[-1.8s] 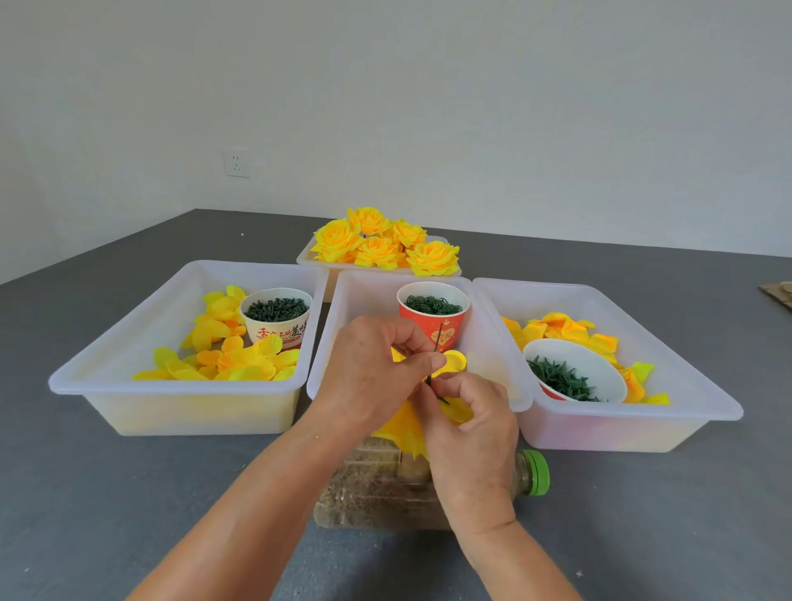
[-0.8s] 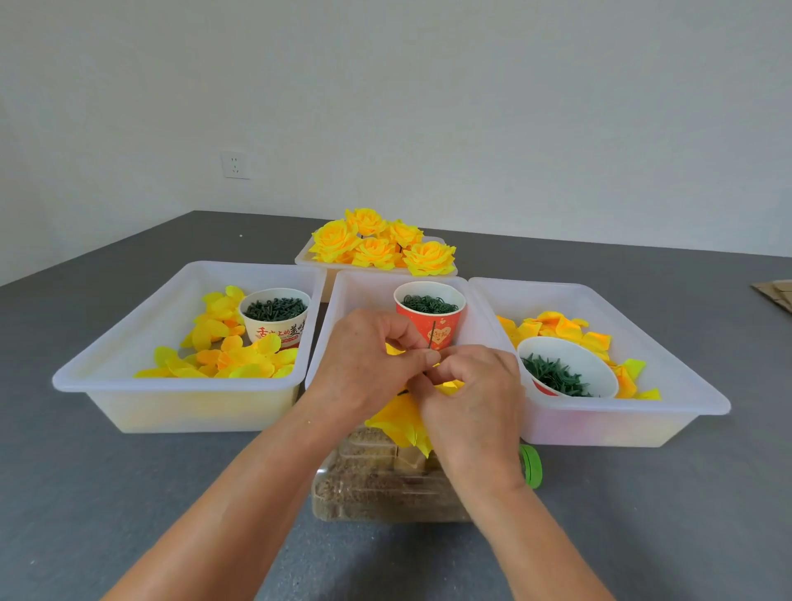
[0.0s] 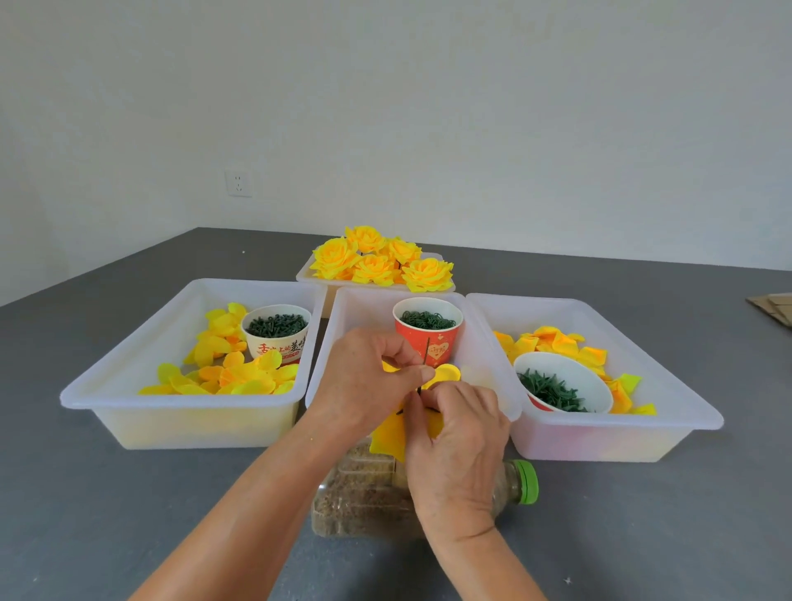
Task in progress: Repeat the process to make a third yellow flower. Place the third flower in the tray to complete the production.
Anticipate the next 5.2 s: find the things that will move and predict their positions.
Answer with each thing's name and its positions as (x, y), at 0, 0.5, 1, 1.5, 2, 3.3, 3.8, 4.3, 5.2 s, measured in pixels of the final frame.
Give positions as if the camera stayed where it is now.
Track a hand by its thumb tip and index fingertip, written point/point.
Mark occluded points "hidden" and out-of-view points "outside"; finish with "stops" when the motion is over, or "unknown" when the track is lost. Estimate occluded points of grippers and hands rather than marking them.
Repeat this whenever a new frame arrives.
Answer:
yellow fabric rose: (402, 431) (410, 426) (404, 414) (407, 421) (417, 399) (490, 308) (482, 327) (459, 321) (396, 279)
left hand: (430, 368)/(425, 374) (351, 410)/(363, 403) (410, 434)/(404, 421) (423, 439)/(403, 398) (427, 460)/(390, 416) (431, 427)/(427, 423) (432, 428)/(423, 429) (401, 316)/(406, 328) (381, 269)/(379, 269)
right hand: (407, 396)/(417, 416) (411, 381)/(417, 403) (411, 365)/(415, 383) (411, 375)/(416, 395) (419, 349)/(425, 373) (503, 279)/(506, 303) (491, 332)/(481, 329) (457, 322)/(445, 324) (398, 297)/(400, 300)

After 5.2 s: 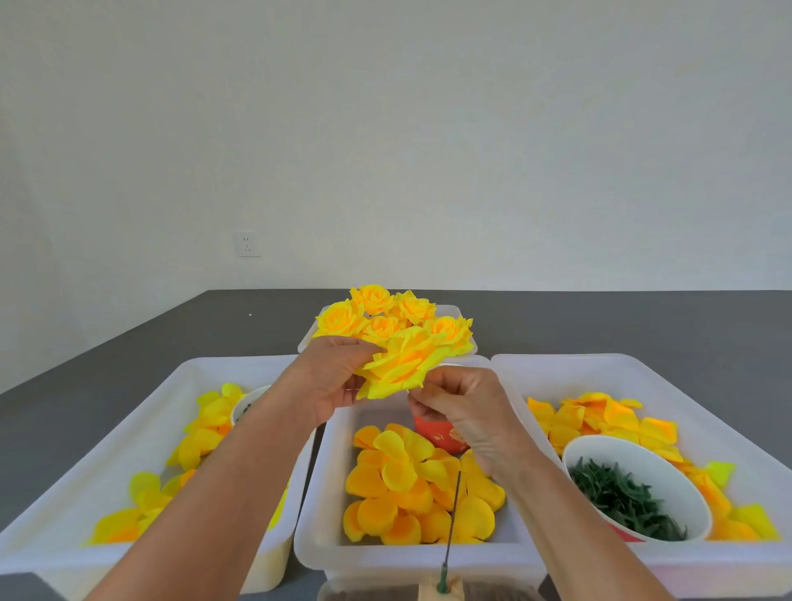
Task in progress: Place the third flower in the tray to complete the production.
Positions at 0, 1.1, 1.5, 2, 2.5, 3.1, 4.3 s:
yellow fabric rose: (405, 362) (413, 360) (406, 367) (414, 355) (421, 358) (413, 367) (412, 352)
left hand: (386, 348)/(384, 350) (368, 340)/(363, 351) (385, 346)/(370, 374) (386, 354)/(395, 334) (406, 373)/(406, 366) (407, 367)/(411, 361) (376, 352)/(382, 359)
right hand: (408, 385)/(410, 393) (434, 365)/(433, 375) (428, 374)/(431, 383) (423, 363)/(417, 354) (431, 365)/(425, 367) (426, 371)/(420, 379) (409, 372)/(407, 368)

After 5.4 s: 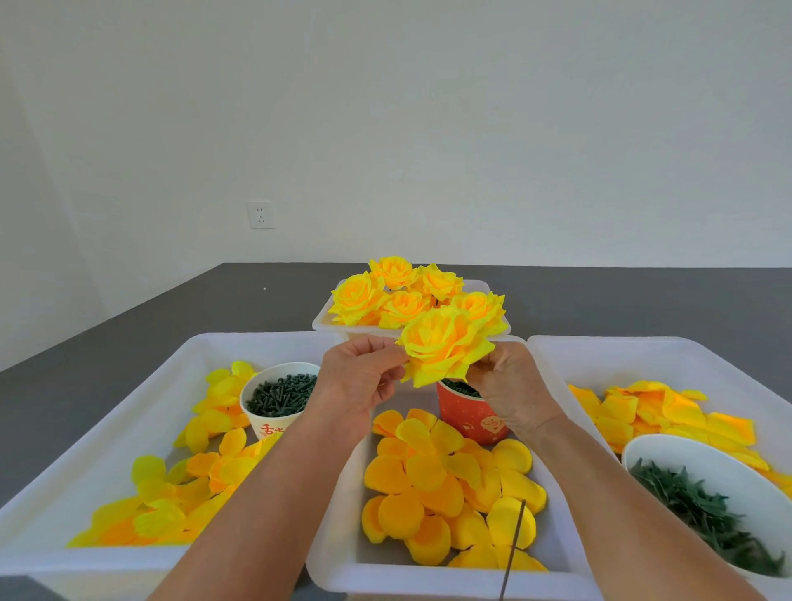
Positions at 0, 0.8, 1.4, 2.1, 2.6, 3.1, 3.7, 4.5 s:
yellow fabric rose: (443, 344) (438, 348) (441, 355) (439, 360) (450, 344) (437, 364) (456, 331) (441, 357)
left hand: (409, 353)/(405, 352) (410, 357)/(406, 345) (404, 353)/(405, 348) (402, 362)/(412, 346) (408, 350)/(411, 337) (394, 360)/(414, 331) (405, 330)/(407, 349) (409, 348)/(409, 342)
right hand: (451, 359)/(441, 359) (445, 361)/(441, 355) (449, 362)/(442, 361) (443, 373)/(437, 365) (451, 360)/(446, 359) (439, 370)/(432, 364) (453, 354)/(452, 345) (441, 373)/(437, 363)

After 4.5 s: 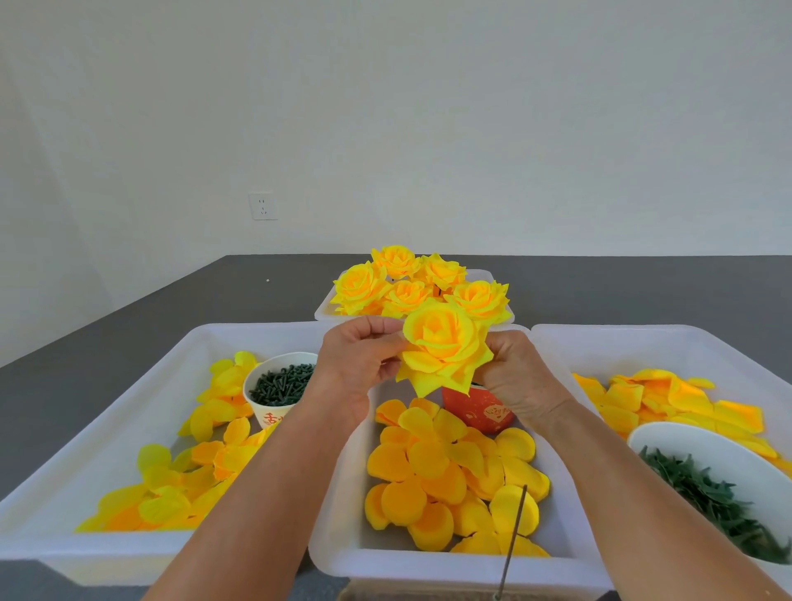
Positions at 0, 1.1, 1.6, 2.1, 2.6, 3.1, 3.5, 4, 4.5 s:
yellow fabric rose: (443, 346) (432, 364) (435, 348) (448, 330) (441, 345) (431, 354) (427, 363) (429, 356) (457, 324)
left hand: (410, 337)/(410, 330) (397, 348)/(398, 338) (397, 328)/(394, 331) (426, 315)/(418, 339) (402, 342)/(405, 350) (396, 342)/(392, 332) (389, 346)/(395, 334) (394, 324)/(395, 312) (393, 304)/(393, 329)
right hand: (443, 361)/(439, 351) (441, 373)/(436, 377) (443, 360)/(437, 362) (436, 345)/(439, 340) (429, 371)/(436, 370) (421, 381)/(425, 375) (416, 391)/(423, 382) (416, 382)/(421, 363) (450, 341)/(456, 344)

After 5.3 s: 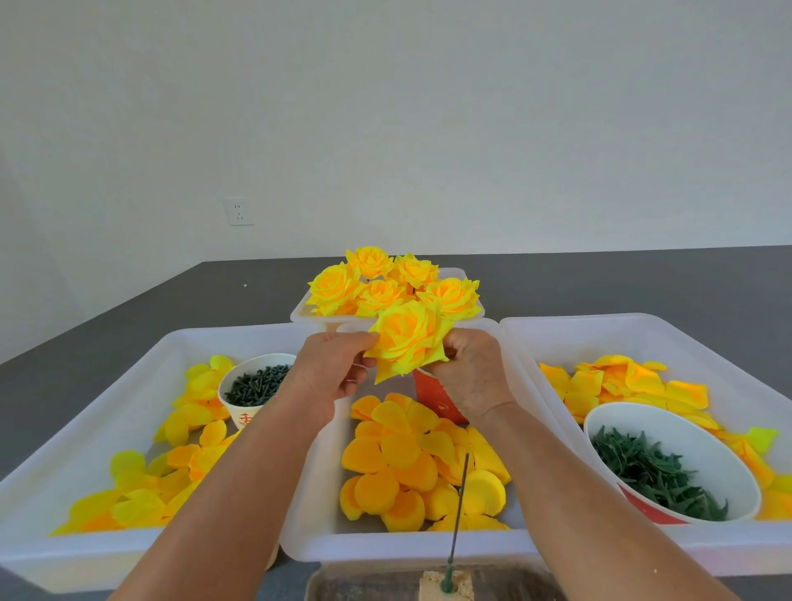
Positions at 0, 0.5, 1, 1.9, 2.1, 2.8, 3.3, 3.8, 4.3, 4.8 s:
yellow fabric rose: (408, 337) (406, 345) (403, 355) (400, 350) (408, 342) (403, 348) (405, 335) (415, 330) (418, 325) (429, 316)
left hand: (376, 334)/(375, 344) (378, 346)/(368, 345) (380, 342)/(375, 336) (372, 329)/(365, 316) (371, 324)/(369, 320) (370, 329)/(372, 308) (365, 326)/(359, 308) (394, 316)/(392, 314) (378, 319)/(383, 300) (382, 311)/(379, 319)
right hand: (411, 349)/(418, 346) (423, 347)/(418, 351) (436, 366)/(431, 364) (411, 368)/(406, 354) (415, 356)/(415, 346) (419, 351)/(412, 356) (410, 351)/(410, 349) (421, 342)/(415, 349) (419, 348)/(421, 347) (423, 336)/(427, 340)

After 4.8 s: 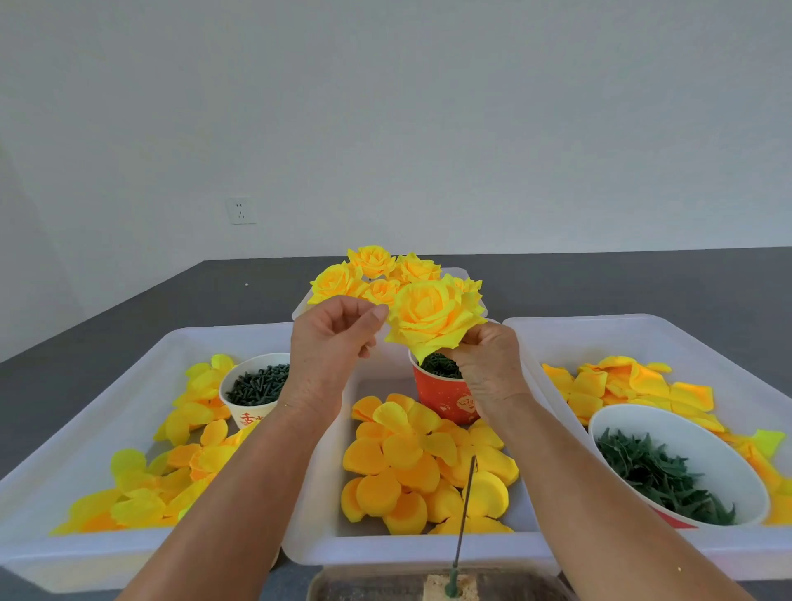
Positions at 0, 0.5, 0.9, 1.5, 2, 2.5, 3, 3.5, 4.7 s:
yellow fabric rose: (432, 316) (420, 323) (414, 330) (423, 321) (430, 321) (425, 327) (423, 326) (426, 326) (424, 319)
left hand: (384, 311)/(381, 319) (380, 332)/(382, 334) (375, 319)/(369, 334) (375, 316)/(378, 293) (407, 330)/(399, 327) (398, 329)/(402, 324) (411, 338)/(405, 327) (399, 327)/(405, 336) (365, 297)/(384, 322)
right hand: (425, 336)/(430, 341) (416, 342)/(423, 347) (397, 356)/(402, 344) (406, 345)/(414, 339) (410, 335)/(418, 335) (409, 339)/(415, 344) (407, 344)/(415, 346) (414, 342)/(422, 346) (417, 344)/(416, 336)

